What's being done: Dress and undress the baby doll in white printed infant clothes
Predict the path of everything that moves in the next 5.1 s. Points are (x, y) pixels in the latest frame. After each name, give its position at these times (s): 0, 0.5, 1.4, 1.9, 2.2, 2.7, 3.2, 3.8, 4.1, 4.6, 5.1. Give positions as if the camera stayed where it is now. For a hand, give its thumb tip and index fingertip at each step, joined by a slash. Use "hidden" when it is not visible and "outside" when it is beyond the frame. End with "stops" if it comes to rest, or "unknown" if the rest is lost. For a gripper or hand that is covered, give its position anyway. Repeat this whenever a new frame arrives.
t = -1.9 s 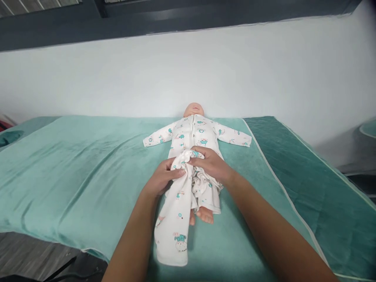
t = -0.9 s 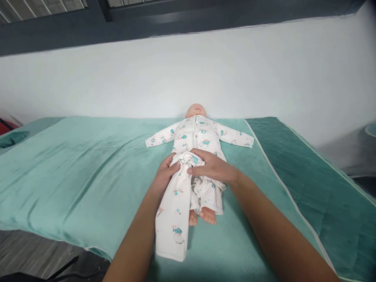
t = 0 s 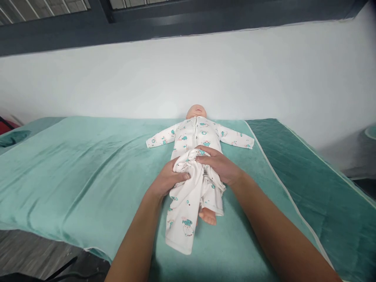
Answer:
white printed baby pants: (192, 191) (192, 193) (191, 192) (195, 185) (194, 186) (197, 183) (192, 187) (196, 184) (197, 182) (194, 184) (196, 203)
left hand: (192, 176)/(193, 163) (184, 164)/(186, 159) (181, 162)/(186, 161) (180, 166)/(186, 158) (179, 165)/(182, 159) (192, 184)/(196, 173) (179, 164)/(188, 160) (181, 168)/(192, 162) (191, 184)/(197, 166) (183, 169)/(192, 161) (189, 206)/(195, 193)
right hand: (194, 160)/(191, 157) (191, 189)/(186, 179) (189, 188)/(181, 174) (190, 164)/(185, 156) (192, 167)/(184, 155) (194, 159)/(188, 150) (192, 180)/(182, 170) (194, 163)/(186, 156) (188, 162)/(183, 157) (188, 179)/(182, 174) (189, 195)/(189, 191)

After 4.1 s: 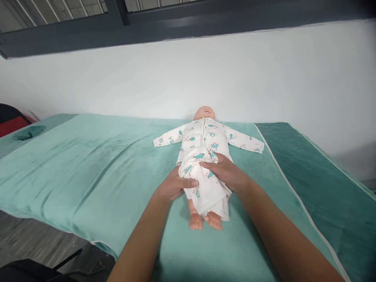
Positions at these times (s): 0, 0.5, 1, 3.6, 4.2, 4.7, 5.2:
white printed baby pants: (204, 183) (202, 185) (204, 205) (198, 189) (202, 194) (198, 191) (198, 191)
left hand: (201, 184)/(206, 167) (192, 169)/(200, 161) (199, 207)/(204, 194) unknown
right hand: (198, 162)/(191, 157) (197, 180)/(191, 174) (198, 196)/(197, 191) (197, 178)/(196, 175) (227, 155)/(227, 156) (216, 158)/(214, 156) (209, 153)/(211, 147)

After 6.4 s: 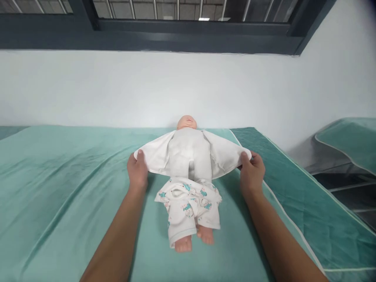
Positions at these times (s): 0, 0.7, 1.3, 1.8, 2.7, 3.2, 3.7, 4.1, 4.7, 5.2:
white printed baby pants: (190, 206) (190, 206) (190, 206) (190, 206) (190, 204) (190, 200) (190, 194) stops
left hand: (141, 151)/(145, 154) (139, 167)/(137, 161) (169, 172)/(170, 175) (172, 174)/(171, 175) (172, 179)/(169, 182) (170, 172)/(167, 173) (169, 166)/(165, 170) (166, 163)/(162, 166) (175, 176)/(173, 175) (172, 170)/(165, 172)
right hand: (242, 154)/(243, 154) (243, 172)/(240, 167) (213, 176)/(214, 182) (213, 182)/(215, 187) (212, 201)/(213, 191) (217, 189)/(220, 190) (215, 164)/(216, 169) (214, 156)/(214, 159) (209, 156)/(209, 160) (209, 156)/(209, 160)

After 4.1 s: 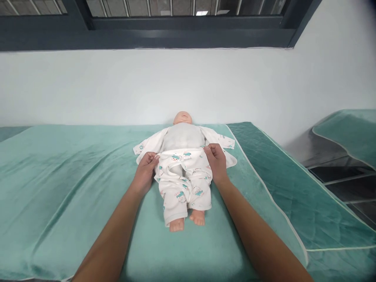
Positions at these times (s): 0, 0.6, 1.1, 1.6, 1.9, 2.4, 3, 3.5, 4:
left hand: (160, 156)/(158, 159) (170, 168)/(168, 167) (166, 163)/(159, 165) (163, 144)/(159, 148) (168, 152)/(165, 151) (170, 154)/(171, 147) (170, 150)/(174, 147) (173, 151)/(174, 147) (166, 147)/(168, 146)
right hand: (206, 149)/(207, 152) (202, 149)/(203, 154) (202, 150)/(203, 154) (204, 149)/(203, 154) (201, 153)/(202, 156) (200, 167)/(202, 161) (199, 156)/(201, 151) (203, 152)/(204, 150) (206, 150)/(204, 147)

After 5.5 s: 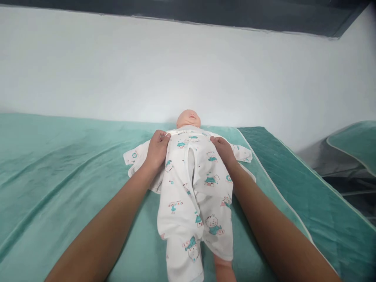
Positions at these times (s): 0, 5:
white printed baby pants: (196, 192) (205, 195)
left hand: (171, 135)/(169, 140) (178, 167)/(183, 152)
right hand: (210, 136)/(213, 145) (209, 151)/(206, 150)

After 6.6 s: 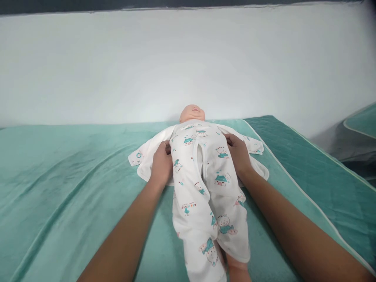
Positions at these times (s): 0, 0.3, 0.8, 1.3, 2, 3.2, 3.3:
left hand: (178, 150)/(176, 144) (181, 150)/(178, 142) (183, 147)/(174, 142) (182, 149)/(176, 139) (183, 129)/(183, 130) (181, 123)/(179, 125) (184, 124)/(181, 125)

